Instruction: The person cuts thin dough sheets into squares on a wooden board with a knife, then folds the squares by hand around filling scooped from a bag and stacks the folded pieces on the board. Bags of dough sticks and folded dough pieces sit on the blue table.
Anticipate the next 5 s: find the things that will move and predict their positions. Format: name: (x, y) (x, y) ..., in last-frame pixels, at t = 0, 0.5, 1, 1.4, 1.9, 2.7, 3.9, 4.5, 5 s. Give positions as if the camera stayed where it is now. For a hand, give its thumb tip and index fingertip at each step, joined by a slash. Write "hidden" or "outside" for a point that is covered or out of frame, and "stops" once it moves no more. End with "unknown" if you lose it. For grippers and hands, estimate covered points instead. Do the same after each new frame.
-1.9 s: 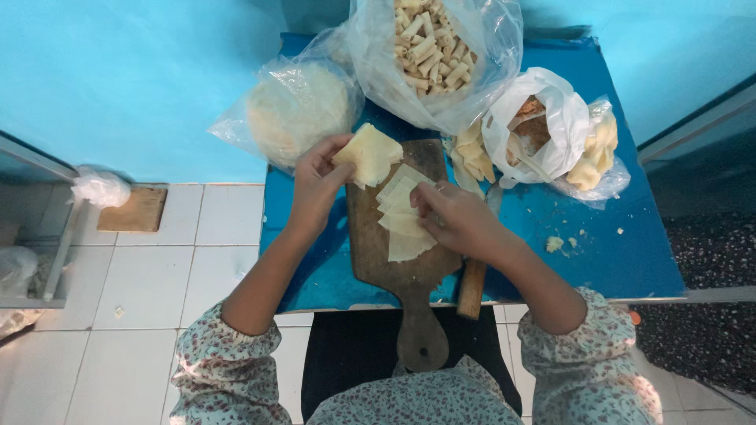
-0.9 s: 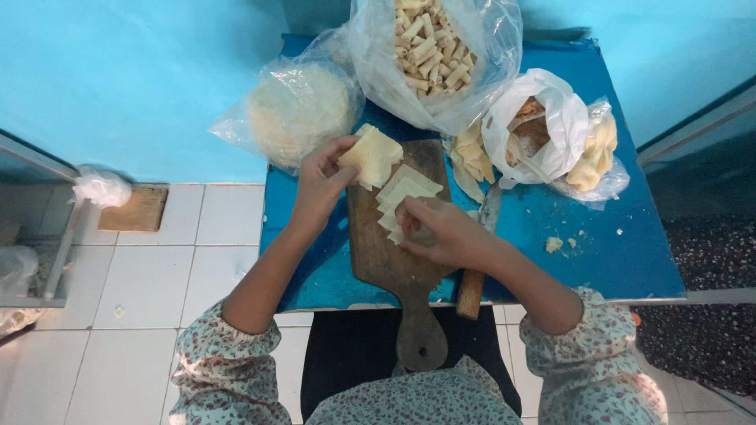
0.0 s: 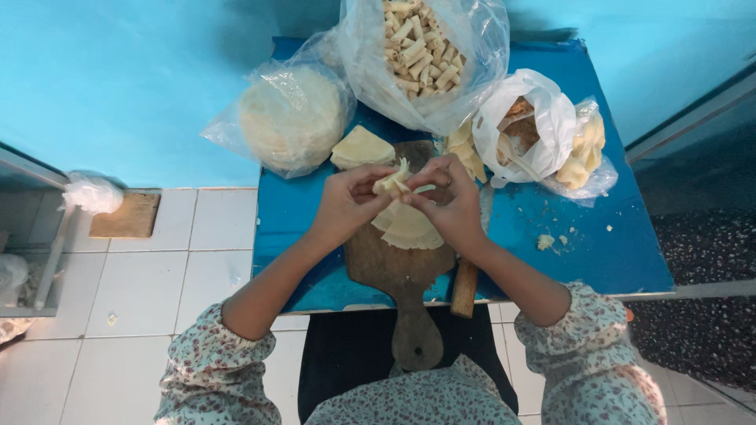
small stack of dough sheets: (392, 183) (368, 166) (366, 167) (393, 187) (391, 190) (362, 170) (397, 197) (350, 209) (373, 153)
thin dough sheet: hidden (446, 190) (415, 238) (415, 242) (415, 242) (415, 242) hidden hidden hidden
thin dough sheet: hidden hidden hidden hidden (401, 188) (466, 172) (419, 256) stops
left hand: (390, 195)/(395, 170) (358, 166)/(364, 149) (356, 167)/(362, 151) (383, 191)/(393, 166) (397, 201)/(396, 179) (354, 168)/(355, 150) (386, 198)/(391, 178) (351, 198)/(360, 191) (368, 164)/(356, 137)
right hand: (406, 197)/(427, 173) (447, 174)/(464, 156) (421, 215)/(420, 192) (407, 207)/(422, 177) (414, 200)/(430, 181) (483, 158)/(513, 144) (419, 198)/(436, 179) (457, 175)/(478, 142) (443, 182)/(470, 141)

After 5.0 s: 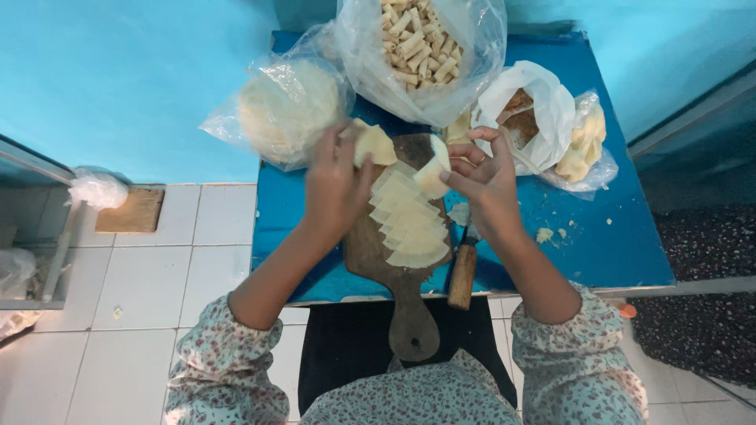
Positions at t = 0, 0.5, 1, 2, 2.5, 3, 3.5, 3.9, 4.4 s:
thin dough sheet: (433, 170) (411, 188) (430, 177) (412, 242) (417, 250) hidden hidden hidden hidden
thin dough sheet: hidden (408, 187) (380, 162) (391, 195) (410, 205) (423, 254) (420, 259) stops
left hand: (368, 157)/(355, 131) (420, 203)/(412, 181) (357, 147)/(368, 151) (394, 155)/(414, 166) (399, 217)/(406, 150) (406, 250)/(408, 193) (404, 257)/(405, 204) (389, 245)/(386, 218) (361, 232)/(353, 214)
right hand: (443, 176)/(470, 134) (424, 189)/(443, 153) (441, 167)/(453, 145) (414, 222)/(404, 205) (424, 209)/(432, 174) (434, 253)/(442, 225) (432, 255)/(438, 229) (488, 236)/(490, 216) (565, 257)/(546, 230)

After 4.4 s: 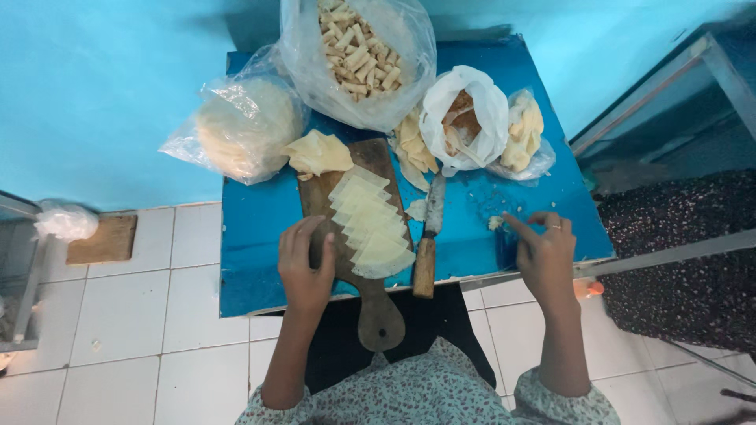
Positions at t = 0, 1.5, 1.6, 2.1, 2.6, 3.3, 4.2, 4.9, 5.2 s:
left hand: (330, 236)/(321, 219) (372, 263)/(371, 239) (372, 263)/(372, 249) (373, 265)/(372, 251) (375, 264)/(374, 249) (376, 264)/(374, 242) (377, 263)/(374, 233) stops
right hand: (525, 241)/(505, 217) (404, 276)/(382, 232) (425, 272)/(390, 232) (415, 247)/(386, 236) (414, 235)/(383, 224) (419, 236)/(388, 223) (418, 220)/(383, 201) (412, 212)/(371, 198) (414, 198)/(384, 186)

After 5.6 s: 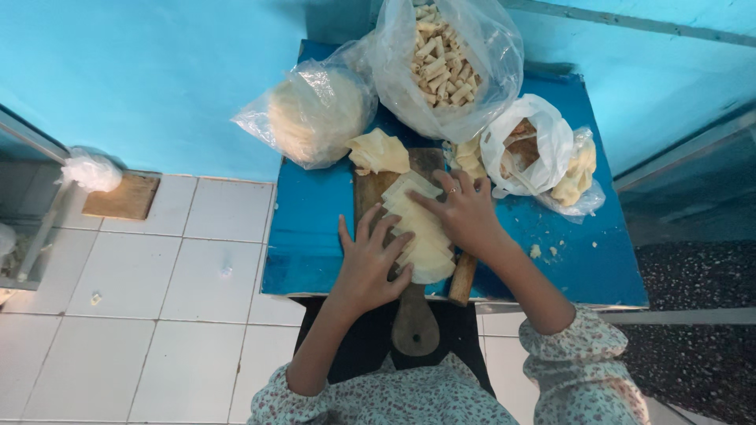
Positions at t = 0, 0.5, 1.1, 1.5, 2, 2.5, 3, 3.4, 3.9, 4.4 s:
small plastic spoon: (514, 169) (514, 169) (514, 169) (514, 169) (514, 169) (513, 162) (516, 162) (521, 153) (443, 254) (430, 269)
left hand: (408, 269)/(410, 240) (410, 268)/(411, 239) (410, 267)/(412, 236) (408, 269)/(411, 238) (406, 268)/(404, 233) (393, 269)/(375, 255) (397, 278)/(389, 276) (393, 265)/(389, 251) (389, 268)/(383, 252) (392, 272)/(385, 254)
right hand: (441, 211)/(410, 192) (437, 204)/(410, 184) (440, 196)/(409, 171) (442, 195)/(417, 166) (531, 183)/(551, 171) (517, 147)/(530, 120) (523, 158)/(536, 131) (542, 153)/(563, 133) (468, 255)/(479, 227) (457, 282)/(465, 275)

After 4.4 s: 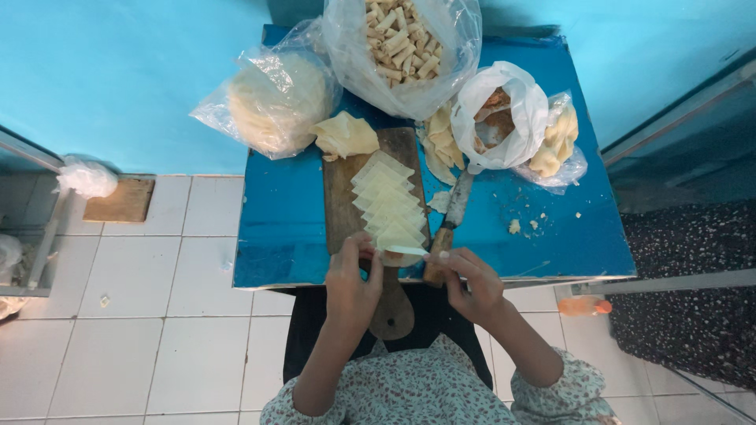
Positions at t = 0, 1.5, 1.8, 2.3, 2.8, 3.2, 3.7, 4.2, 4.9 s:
small plastic spoon: (409, 251) (490, 147) stops
left hand: (377, 256)/(369, 239) (398, 261)/(402, 241) (398, 261)/(401, 239) (397, 265)/(399, 239) (398, 257)/(400, 239) (394, 248)/(400, 228) (399, 257)/(393, 249) (393, 246)/(395, 243) (393, 246)/(389, 243)
right hand: (442, 263)/(446, 255) (420, 259)/(433, 229) (411, 257)/(426, 235) (414, 277)/(414, 251) (413, 254)/(422, 228) (408, 251)/(415, 215) (409, 255)/(409, 221) (410, 251)/(412, 223) (412, 256)/(414, 242)

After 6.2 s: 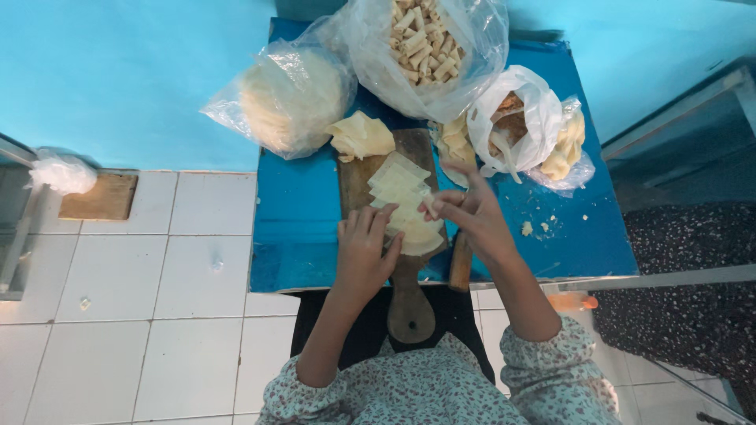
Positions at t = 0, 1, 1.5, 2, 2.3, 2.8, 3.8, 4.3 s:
small plastic spoon: (504, 151) (487, 152) (489, 144) (511, 124) (506, 119) (520, 132) (511, 146) (504, 142)
left hand: (401, 235)/(395, 204) (387, 254)/(378, 250) (384, 245)/(380, 227) (390, 251)/(387, 234) (391, 252)/(389, 233) (392, 253)/(389, 232) (387, 255)/(381, 230) (383, 251)/(377, 224)
right hand: (439, 203)/(448, 163) (484, 176)/(502, 150) (497, 148)/(495, 126) (519, 134)/(521, 116) (510, 116)/(518, 68) (549, 120)/(565, 90) (552, 126)/(570, 111) (539, 122)/(553, 105)

